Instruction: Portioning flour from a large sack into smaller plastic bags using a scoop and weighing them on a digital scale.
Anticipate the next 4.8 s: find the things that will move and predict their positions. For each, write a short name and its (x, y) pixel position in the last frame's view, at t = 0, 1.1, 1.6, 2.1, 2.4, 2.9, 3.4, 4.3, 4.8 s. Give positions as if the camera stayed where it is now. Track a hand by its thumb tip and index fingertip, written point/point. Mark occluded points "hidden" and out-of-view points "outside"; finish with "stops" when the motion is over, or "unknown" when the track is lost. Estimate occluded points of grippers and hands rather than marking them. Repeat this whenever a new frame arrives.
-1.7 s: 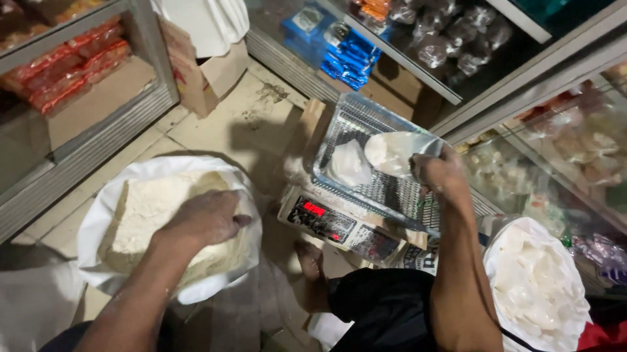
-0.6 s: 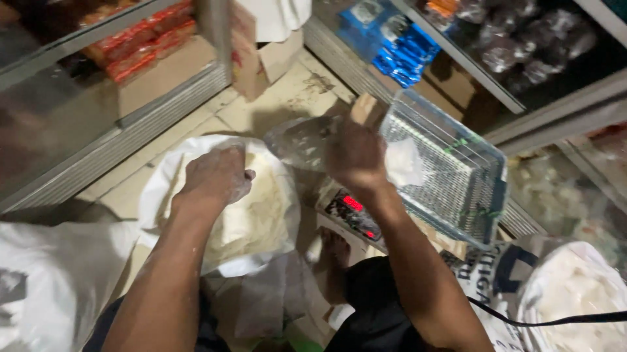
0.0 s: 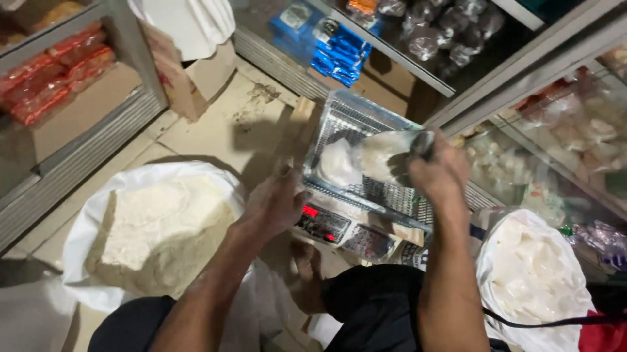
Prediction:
metal flour scoop: (394, 155) (356, 158) (368, 161) (385, 159) (381, 146) (196, 193) (268, 142) (406, 139) (424, 138)
small clear plastic bag of flour: (338, 163) (340, 171) (337, 168) (339, 166) (339, 166) (339, 166) (339, 166) (339, 166) (340, 176)
left hand: (305, 195)/(302, 174) (337, 205)/(328, 164) (326, 194)/(322, 160) (225, 191)/(222, 163) (185, 214)/(174, 198) (150, 224)/(146, 203) (174, 214)/(171, 199) (301, 162)/(295, 159) (346, 162)/(344, 157)
right hand: (392, 160)/(398, 139) (368, 169)/(374, 148) (374, 170)/(380, 155) (394, 168)/(402, 158) (395, 154)/(401, 144) (221, 195)/(209, 177) (287, 135)/(287, 119) (419, 142)/(433, 135) (445, 144)/(451, 146)

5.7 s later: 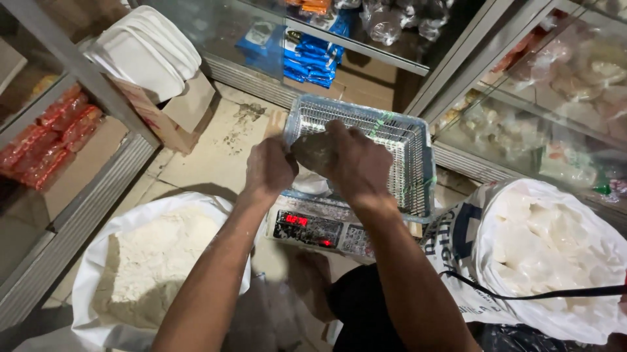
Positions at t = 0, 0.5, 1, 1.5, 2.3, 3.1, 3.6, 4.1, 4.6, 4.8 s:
metal flour scoop: (315, 151) (308, 153) (322, 153) (347, 155) (319, 140) (192, 198) (358, 116) (383, 123) (380, 126) (356, 132)
left hand: (294, 158)/(290, 155) (299, 169)/(298, 158) (299, 189)/(290, 171) (224, 218)/(224, 199) (170, 235)/(171, 235) (139, 244)/(137, 241) (212, 214)/(211, 202) (316, 152)/(314, 149) (320, 157)/(323, 133) (300, 170)/(287, 161)
right hand: (329, 154)/(325, 136) (326, 153)/(322, 147) (335, 158)/(334, 145) (353, 163)/(359, 152) (328, 149)/(336, 141) (186, 209)/(196, 188) (366, 126)/(384, 111) (399, 136)/(409, 127) (395, 134)/(405, 123) (384, 133)/(390, 121)

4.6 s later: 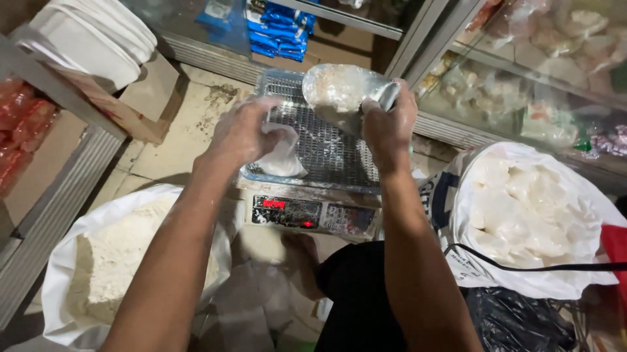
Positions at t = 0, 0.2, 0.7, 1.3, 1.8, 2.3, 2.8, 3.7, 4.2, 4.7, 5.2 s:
metal flour scoop: (346, 95) (317, 103) (268, 136) (285, 126) (307, 130) (326, 123) (326, 111) (147, 255) (125, 264) (131, 264) (139, 264)
left hand: (284, 134)/(287, 107) (266, 149)/(252, 141) (254, 143)/(259, 138) (262, 161)/(272, 168) (227, 196)/(231, 180) (167, 213)/(166, 195) (154, 218)/(151, 198) (99, 265)/(107, 264) (63, 241)/(56, 247) (127, 223)/(107, 195) (145, 209)/(141, 194)
right hand: (362, 102)/(371, 90) (347, 101)/(352, 87) (286, 129)/(278, 125) (298, 128)/(294, 120) (317, 133)/(320, 123) (331, 124)/(343, 116) (333, 117)/(343, 106) (153, 255)/(152, 256) (105, 242)/(106, 239) (61, 217)/(82, 199) (206, 103)/(203, 105)

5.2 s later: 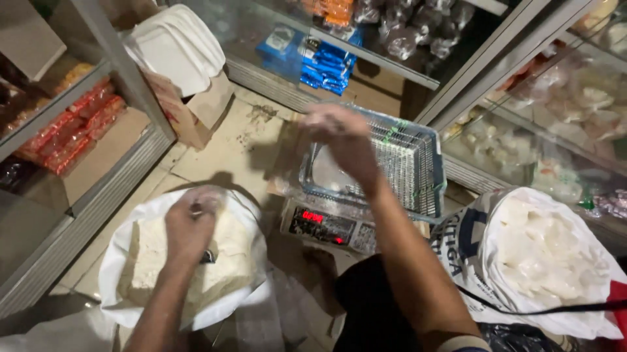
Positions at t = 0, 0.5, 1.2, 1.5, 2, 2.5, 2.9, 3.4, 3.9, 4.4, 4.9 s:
small clear plastic bag of flour: (329, 171) (332, 170) (338, 165) (337, 166) (337, 168) (331, 166) (337, 169) (337, 167) (341, 159) (338, 166) (333, 174)
left hand: (212, 200)/(210, 186) (355, 138)/(326, 108) (340, 146)/(336, 132) (321, 156)/(322, 148) (321, 149)/(321, 145) (320, 146)/(319, 146) (336, 160)/(337, 146) (343, 155)/(330, 166) (350, 135)/(337, 138) (326, 169)/(333, 164) (330, 178)/(326, 167)
right hand: (307, 117)/(302, 118) (334, 167)/(335, 160) (352, 146)/(347, 128) (364, 149)/(352, 122) (354, 154)/(352, 121) (349, 164)/(342, 163) (350, 162)/(349, 169) (347, 176)/(339, 143) (345, 177)/(352, 134) (341, 166)/(343, 161) (334, 174)/(346, 174)

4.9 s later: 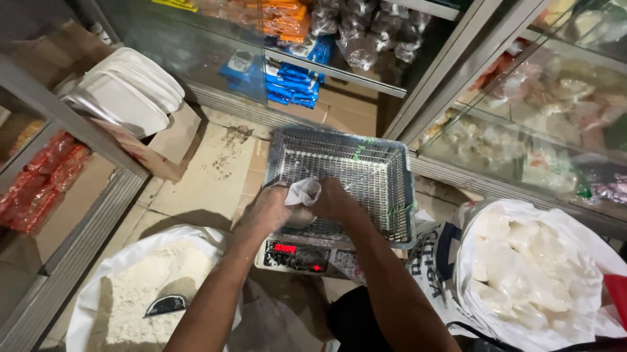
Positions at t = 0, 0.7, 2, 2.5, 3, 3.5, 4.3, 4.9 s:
small clear plastic bag of flour: (301, 205) (303, 205) (311, 204) (313, 206) (315, 207) (309, 201) (299, 217) (311, 204)
left hand: (295, 215)/(291, 201) (310, 196)/(312, 188) (327, 197)/(320, 200) (322, 190)/(312, 184) (327, 205)/(312, 193) (303, 198)/(303, 189) (325, 192)/(322, 186) (324, 199)/(313, 197)
right hand: (302, 205)/(315, 203) (291, 204)/(301, 194) (317, 194)/(303, 188) (315, 194)/(309, 187) (312, 193)/(305, 193) (303, 185)/(296, 190) (294, 226)/(287, 218) (317, 178)/(313, 183)

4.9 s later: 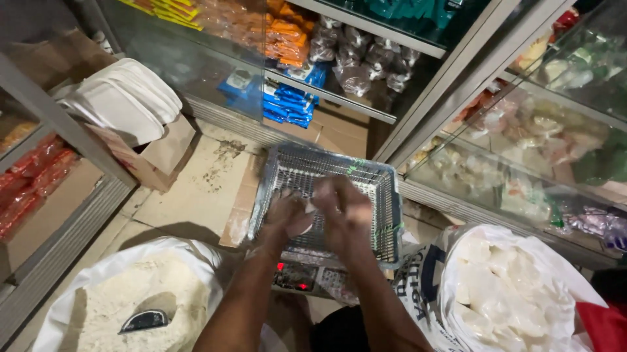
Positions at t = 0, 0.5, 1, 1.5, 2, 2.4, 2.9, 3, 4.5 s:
small clear plastic bag of flour: (307, 215) (308, 221) (304, 221) (371, 161) (301, 200) (289, 210) (289, 213) (289, 213) (298, 214)
left hand: (317, 212)/(306, 210) (312, 212)/(307, 210) (297, 218)/(301, 216) (332, 155)/(338, 153) (307, 176)/(308, 176) (288, 195)/(292, 188) (286, 204)/(291, 192) (288, 205)/(292, 193) (294, 205)/(294, 203)
right hand: (318, 188)/(313, 193) (316, 220)/(314, 219) (346, 208)/(328, 198) (323, 176)/(325, 185) (321, 176)/(311, 176) (286, 198)/(288, 189) (296, 206)/(298, 197) (299, 205)/(301, 198) (302, 193)/(300, 196)

